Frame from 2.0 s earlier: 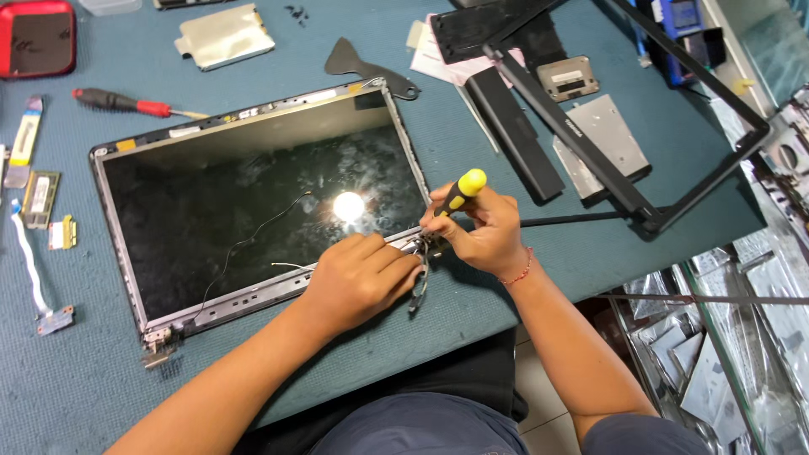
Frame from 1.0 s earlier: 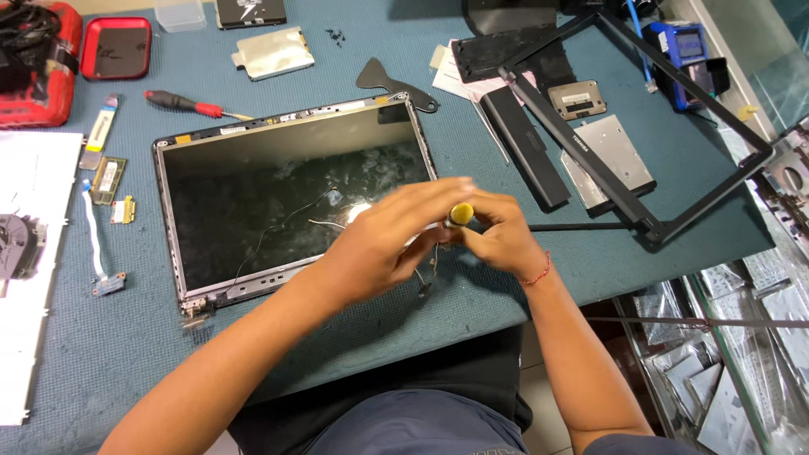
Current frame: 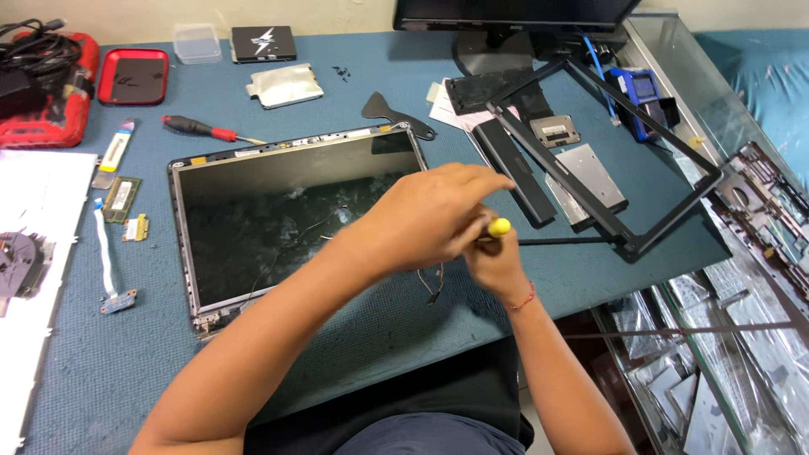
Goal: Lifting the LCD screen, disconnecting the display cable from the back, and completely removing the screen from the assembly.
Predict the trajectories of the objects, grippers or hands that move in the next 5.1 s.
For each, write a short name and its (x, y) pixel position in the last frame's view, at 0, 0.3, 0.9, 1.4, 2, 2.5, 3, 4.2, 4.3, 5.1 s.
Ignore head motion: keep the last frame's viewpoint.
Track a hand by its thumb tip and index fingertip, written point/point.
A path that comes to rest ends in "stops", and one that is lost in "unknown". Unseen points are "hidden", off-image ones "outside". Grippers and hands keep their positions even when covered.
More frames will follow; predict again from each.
yellow and black screwdriver: (490, 231) (475, 240) (461, 221) (471, 221) (459, 223) (468, 225) (465, 224) (459, 219) (465, 215) (485, 202)
left hand: (482, 221)/(505, 185) (467, 236)/(484, 240) (482, 222)/(457, 209) (460, 226)/(475, 223) (485, 242)/(481, 196) (492, 237)/(456, 220) (468, 225)/(487, 227) (498, 226)/(448, 196) (496, 220)/(487, 199) (440, 232)/(440, 193)
right hand: (451, 231)/(452, 235) (440, 237)/(441, 247) (447, 239)/(455, 227) (463, 228)/(447, 213) (463, 233)/(459, 211) (439, 251)/(450, 229) (466, 235)/(461, 206) (459, 233)/(458, 234) (462, 231)/(460, 222) (472, 223)/(478, 188)

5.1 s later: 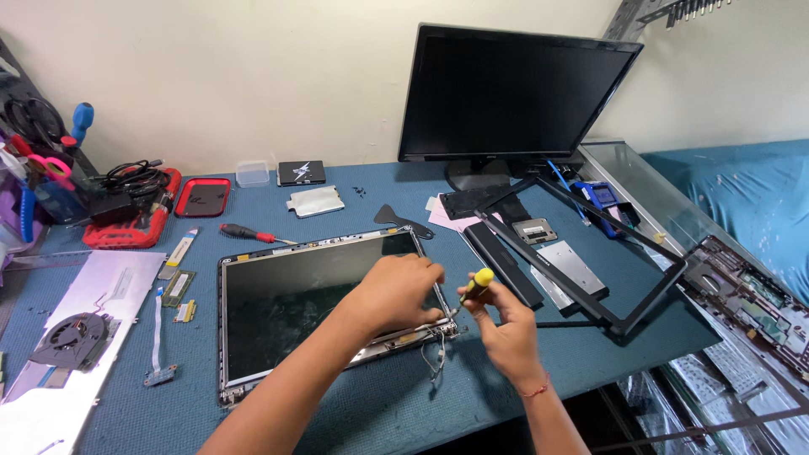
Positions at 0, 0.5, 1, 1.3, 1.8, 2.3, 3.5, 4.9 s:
yellow and black screwdriver: (474, 288) (521, 271) (509, 250) (483, 199) (421, 220) (426, 221) (444, 231) (432, 234)
red and black screwdriver: (257, 235) (257, 235) (257, 235) (257, 235) (257, 235) (257, 235) (257, 235) (281, 235)
laptop LCD screen assembly: (329, 307) (329, 307) (329, 307) (337, 306) (342, 316) stops
left hand: (439, 316)/(438, 283) (432, 293)/(430, 290) (323, 211)/(331, 203) (224, 249)/(230, 247) (238, 256)/(237, 262) (259, 254)/(260, 254) (245, 252)/(230, 246) (274, 247)/(271, 237)
right hand: (465, 306)/(468, 277) (514, 282)/(524, 256) (503, 262)/(510, 238) (476, 208)/(489, 184) (415, 224)/(424, 213) (422, 221)/(429, 214) (438, 228)/(441, 225) (427, 229)/(430, 231)

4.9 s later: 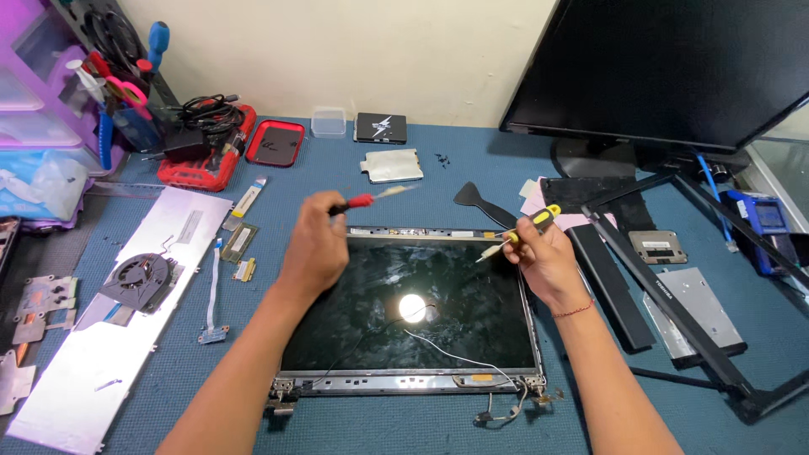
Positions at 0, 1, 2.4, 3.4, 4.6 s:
yellow and black screwdriver: (525, 229) (485, 248) (457, 274) (449, 277) (453, 268)
red and black screwdriver: (350, 203) (392, 254) (360, 259) (374, 240) (374, 252)
left hand: (341, 217)/(339, 205) (394, 261)/(386, 253) (402, 266)/(403, 260) (381, 245)/(388, 227) (386, 255)/(397, 247)
right hand: (520, 221)/(522, 224) (473, 249)/(490, 236) (440, 274)/(438, 265) (439, 282)/(435, 270) (445, 270)/(440, 262)

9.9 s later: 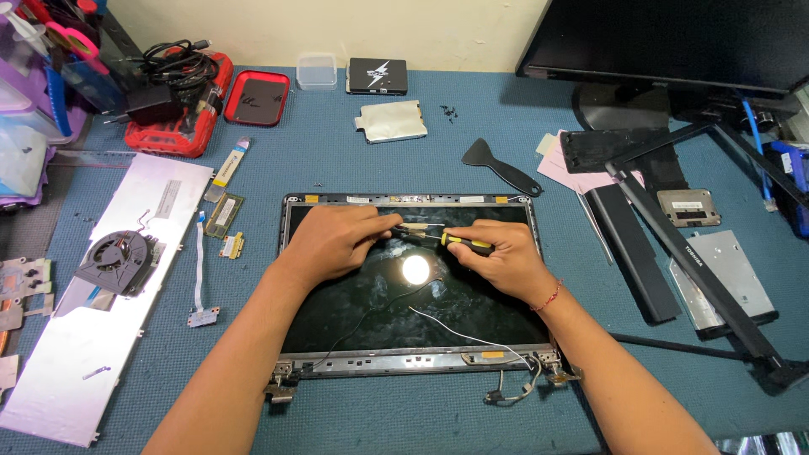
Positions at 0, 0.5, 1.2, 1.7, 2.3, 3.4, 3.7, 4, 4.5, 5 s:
left hand: (385, 228)/(399, 220) (385, 228)/(399, 224) (386, 227)/(398, 223) (388, 231)/(396, 225) (386, 225)/(396, 216) (392, 227)/(406, 217) (398, 231)/(406, 224) (398, 235)/(406, 233) (405, 239)/(413, 234) (404, 239)/(412, 234)

